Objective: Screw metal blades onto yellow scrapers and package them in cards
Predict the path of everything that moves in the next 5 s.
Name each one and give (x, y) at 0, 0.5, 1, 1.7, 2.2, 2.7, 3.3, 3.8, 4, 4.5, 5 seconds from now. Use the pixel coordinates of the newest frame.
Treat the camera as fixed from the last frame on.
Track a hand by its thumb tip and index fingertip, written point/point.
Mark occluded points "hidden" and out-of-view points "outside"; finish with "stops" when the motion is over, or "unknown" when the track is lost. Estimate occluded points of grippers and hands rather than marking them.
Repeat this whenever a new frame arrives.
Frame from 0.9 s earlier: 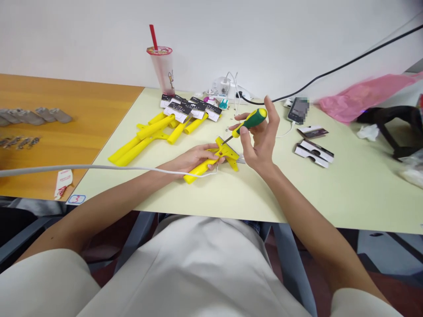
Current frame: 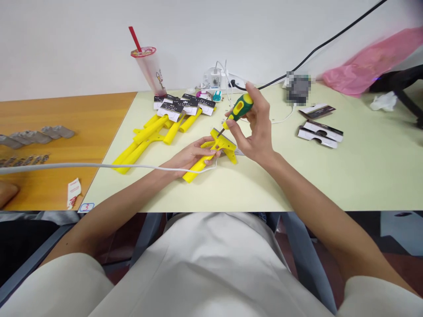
left hand: (216, 153)/(216, 140) (215, 153)/(216, 140) (215, 153)/(214, 140) (215, 153)/(213, 140) (215, 153)/(212, 141) (215, 152)/(213, 140) (215, 153)/(212, 140) (215, 152)/(213, 139) (215, 153)/(214, 140) (215, 152)/(212, 140) (206, 135)/(208, 138)
right hand: (228, 127)/(241, 86) (227, 128)/(244, 81) (228, 127)/(241, 83) (228, 133)/(242, 87) (228, 128)/(246, 78) (227, 130)/(242, 83) (224, 131)/(240, 88) (221, 137)/(235, 92) (224, 135)/(237, 89) (227, 132)/(240, 86) (226, 131)/(239, 85)

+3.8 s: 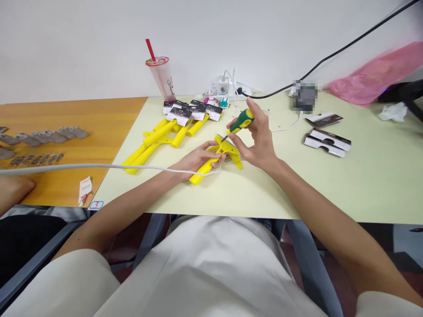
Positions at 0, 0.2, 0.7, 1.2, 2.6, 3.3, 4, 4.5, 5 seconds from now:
green and yellow screwdriver: (239, 122) (242, 121) (240, 120) (241, 120) (239, 122) (254, 118) (255, 117) (258, 113) (257, 113)
left hand: (222, 156)/(220, 144) (222, 157)/(221, 145) (222, 157)/(219, 145) (214, 139)/(215, 142) (225, 156)/(219, 145) (221, 152)/(218, 142) (219, 150)/(215, 139) (218, 149)/(214, 139) (217, 147)/(212, 139)
right hand: (229, 142)/(245, 100) (232, 140)/(247, 97) (235, 137)/(251, 95) (235, 137)/(249, 94) (232, 138)/(242, 102) (244, 128)/(271, 101) (246, 119)/(263, 110) (249, 114)/(268, 104) (249, 118)/(271, 93)

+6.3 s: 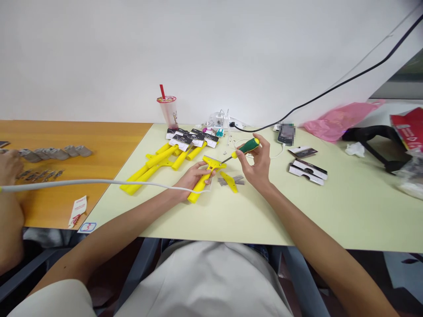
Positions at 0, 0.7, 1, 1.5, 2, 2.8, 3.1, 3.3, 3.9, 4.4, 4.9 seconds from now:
green and yellow screwdriver: (244, 148) (241, 149) (244, 149) (245, 148) (244, 149) (245, 147) (244, 148) (244, 148) (234, 156) stops
yellow scraper with metal blade: (204, 179) (204, 179) (204, 178) (204, 178) (204, 178) (204, 179) (203, 179) (203, 179) (199, 171) stops
left hand: (213, 172)/(209, 163) (213, 171)/(209, 162) (213, 171)/(210, 162) (213, 172)/(211, 163) (213, 172)/(210, 163) (212, 172)/(209, 162) (212, 172)/(208, 162) (211, 172)/(209, 163) (205, 164)/(202, 156) stops
right hand: (237, 153)/(251, 134) (235, 155)/(247, 136) (237, 153)/(250, 135) (239, 152)/(252, 134) (238, 152)/(251, 135) (239, 151)/(253, 134) (238, 152)/(251, 134) (237, 152)/(251, 134) (227, 161)/(241, 154) stops

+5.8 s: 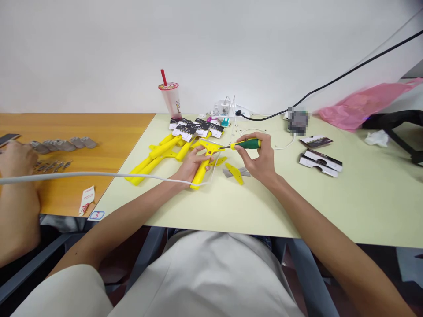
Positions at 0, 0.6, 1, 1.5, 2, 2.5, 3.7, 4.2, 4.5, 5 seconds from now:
right hand: (235, 148)/(246, 139) (239, 148)/(247, 131) (236, 151)/(244, 128) (235, 150)/(243, 129) (235, 148)/(243, 134) (235, 149)/(242, 137) (232, 151)/(238, 139) (233, 151)/(239, 139) (238, 148)/(244, 136) (237, 149)/(243, 135)

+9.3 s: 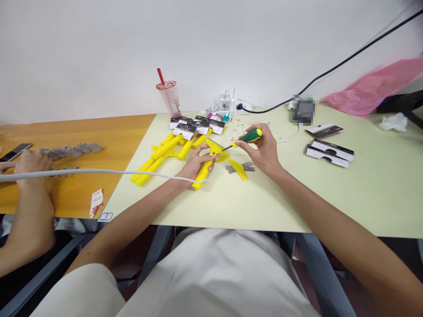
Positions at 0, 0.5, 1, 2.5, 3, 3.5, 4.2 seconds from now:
green and yellow screwdriver: (247, 137) (248, 137) (246, 137) (273, 130) (368, 143) (364, 132) outside
yellow scraper with metal blade: (208, 162) (208, 161) (208, 160) (208, 158) (206, 141) (204, 127) outside
black and white packaging card: (332, 151) (332, 151) (332, 151) (332, 151) (328, 148) (331, 137) outside
left hand: (218, 157)/(210, 147) (218, 155)/(208, 146) (217, 153)/(208, 144) (214, 155)/(212, 145) (218, 150)/(213, 135) (209, 138)/(208, 116) outside
right hand: (235, 143)/(246, 133) (239, 137)/(247, 132) (241, 134)/(247, 133) (271, 111)/(268, 122) (328, 146)/(351, 150) (329, 141)/(353, 136) (260, 17)/outside

